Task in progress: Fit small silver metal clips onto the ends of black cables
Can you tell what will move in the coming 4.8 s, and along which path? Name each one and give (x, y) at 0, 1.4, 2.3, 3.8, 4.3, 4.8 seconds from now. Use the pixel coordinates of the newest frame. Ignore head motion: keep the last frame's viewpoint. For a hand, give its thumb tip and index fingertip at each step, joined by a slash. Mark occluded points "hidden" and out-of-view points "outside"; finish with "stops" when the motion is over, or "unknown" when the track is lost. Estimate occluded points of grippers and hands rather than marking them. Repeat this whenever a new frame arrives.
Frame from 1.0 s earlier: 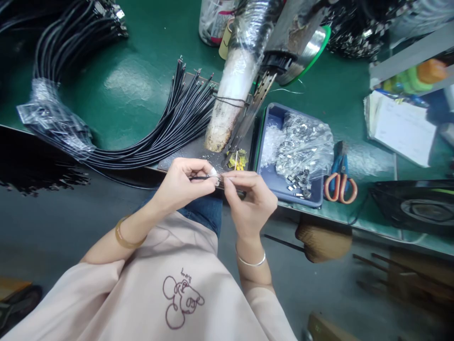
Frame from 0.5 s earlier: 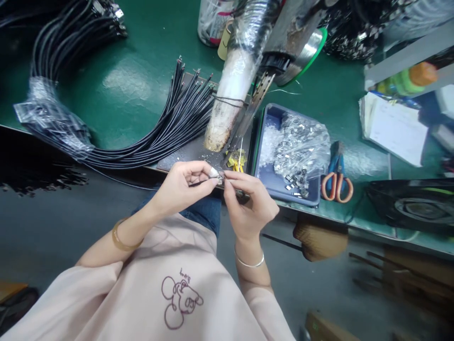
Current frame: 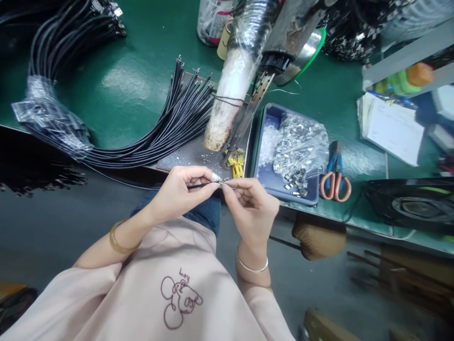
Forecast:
black cable: (121, 183) (120, 184) (124, 179) (105, 180) (109, 182) (122, 181)
small silver metal clip: (221, 183) (225, 180) (223, 165) (171, 193) (220, 200) (222, 169)
left hand: (219, 186)/(218, 190) (221, 185)/(221, 188) (217, 166)/(217, 176) (166, 195)/(171, 198) (209, 199)/(210, 203) (214, 173)/(215, 180)
right hand: (223, 186)/(224, 187) (253, 190)/(257, 190) (226, 174)/(224, 179) (236, 174)/(247, 195) (243, 166)/(249, 176) (226, 180)/(224, 186)

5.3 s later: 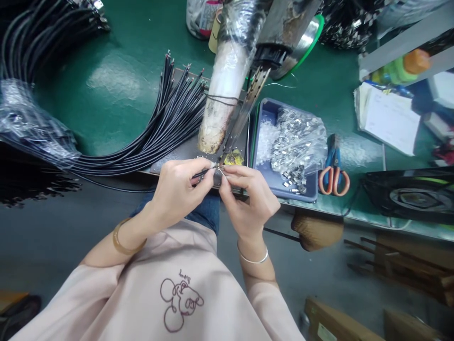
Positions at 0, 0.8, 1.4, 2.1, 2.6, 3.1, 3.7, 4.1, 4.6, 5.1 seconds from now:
black cable: (113, 188) (115, 187) (110, 189) (112, 178) hidden hidden hidden hidden hidden hidden
black cable: hidden hidden hidden hidden (112, 185) (114, 191) (116, 192) (115, 194) (111, 194) (108, 193)
small silver metal clip: (218, 166) (219, 170) (218, 192) hidden hidden hidden hidden hidden hidden hidden
small connector insert: hidden hidden hidden hidden hidden (241, 190) (228, 187) (221, 188) (220, 195) (214, 192)
left hand: (211, 170)/(214, 177) (211, 172)/(213, 180) (211, 194)/(211, 203) (183, 144)/(188, 144) (176, 154)/(182, 161) (218, 190)/(216, 196) (217, 188)/(216, 183) (220, 191)/(219, 201) (219, 198)/(217, 204) (216, 190)/(206, 206)
right hand: (223, 177)/(222, 185) (223, 180)/(223, 188) (232, 192)/(233, 199) (278, 170)/(285, 178) (280, 178)/(283, 182) (251, 189)/(256, 197) (228, 193)/(228, 196) (225, 188)/(221, 190) (224, 195)/(219, 197) (236, 185)/(231, 186)

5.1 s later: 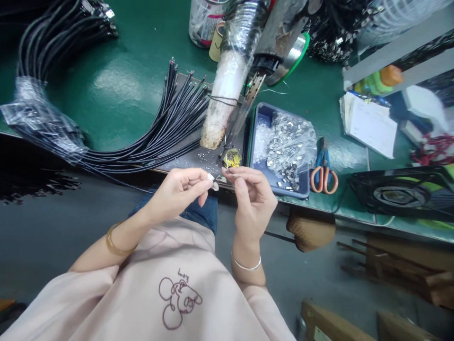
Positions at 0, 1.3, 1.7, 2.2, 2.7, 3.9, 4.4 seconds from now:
black cable: (117, 183) (122, 181) (121, 178) (123, 180) (123, 179) (121, 178) (122, 174)
small connector insert: (216, 185) (218, 169) (220, 164) (221, 161) (221, 163) (219, 165) (222, 161)
left hand: (218, 182)/(208, 198) (217, 170)/(211, 178) (221, 166)/(216, 171) (221, 165)/(213, 170) (221, 166)/(214, 171) (223, 166)/(214, 175) (219, 163)/(214, 170)
right hand: (236, 179)/(231, 180) (222, 177)/(220, 182) (223, 172)/(220, 176) (223, 172)/(223, 177) (223, 170)/(221, 171) (222, 173)/(223, 177) (223, 167)/(223, 170)

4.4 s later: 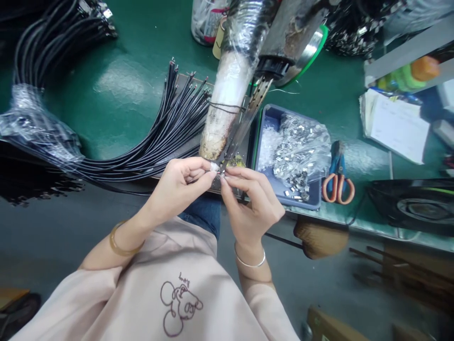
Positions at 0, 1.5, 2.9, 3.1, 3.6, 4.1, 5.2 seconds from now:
black cable: (113, 189) (108, 198) (117, 196) stops
small connector insert: (221, 172) (216, 204) hidden hidden hidden hidden hidden
small silver metal clip: hidden hidden (228, 187) (228, 187) (223, 192) (219, 178) (220, 187)
left hand: (219, 175)/(213, 182) (220, 210)/(212, 214) (216, 194)/(207, 202) (216, 195)/(207, 205) (216, 197)/(219, 199) (218, 183)/(216, 187) (216, 191)/(211, 202)
right hand: (223, 178)/(222, 183) (267, 177)/(269, 181) (231, 189)/(223, 196) (225, 190)/(221, 200) (232, 191)/(231, 200) (222, 188)/(222, 194) (225, 193)/(225, 199)

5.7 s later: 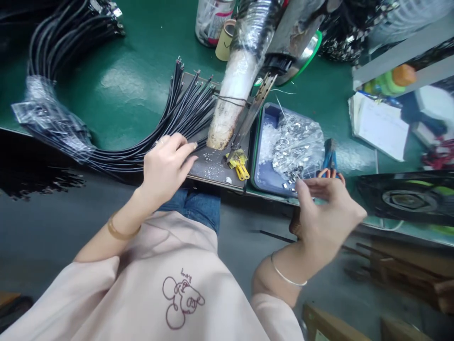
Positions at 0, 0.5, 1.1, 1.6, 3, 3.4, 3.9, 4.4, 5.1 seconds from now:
black cable: hidden (111, 181) (128, 187) (131, 184) (128, 181) (131, 180) stops
small connector insert: hidden hidden (234, 180) (229, 182) (224, 172) (226, 165) stops
left hand: (195, 155)/(197, 156) (197, 151)/(189, 151) (227, 182)/(219, 180) (230, 182)/(219, 202) (222, 172)/(218, 182) (225, 166)/(221, 176) (226, 164)/(222, 173) (224, 164)/(224, 173) (225, 165)/(226, 171)
right hand: (292, 178)/(299, 187) (283, 172)/(289, 181) (238, 183)/(240, 187) (232, 181)/(228, 183) (229, 177)/(230, 181) (230, 173)/(230, 177) (229, 170)/(230, 172) (228, 170)/(230, 174) (229, 172)/(231, 176)

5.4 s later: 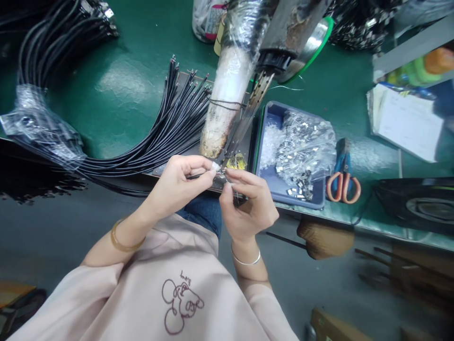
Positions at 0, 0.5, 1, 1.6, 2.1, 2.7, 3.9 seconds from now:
small connector insert: (221, 172) (219, 173) (220, 173) (224, 189) (228, 229) (224, 189) hidden
small silver metal clip: hidden hidden hidden hidden hidden (283, 175) (228, 188)
left hand: (218, 174)/(220, 182) (216, 173)/(217, 181) (217, 174)/(218, 180) (220, 191)/(207, 211) (222, 232)/(226, 232) (218, 200)/(216, 198) (216, 196)/(213, 204)
right hand: (224, 182)/(227, 188) (222, 178)/(222, 183) (224, 181)/(222, 189) (226, 197)/(225, 193) (273, 182)/(269, 187) (284, 173)/(285, 180) (229, 186)/(225, 200)

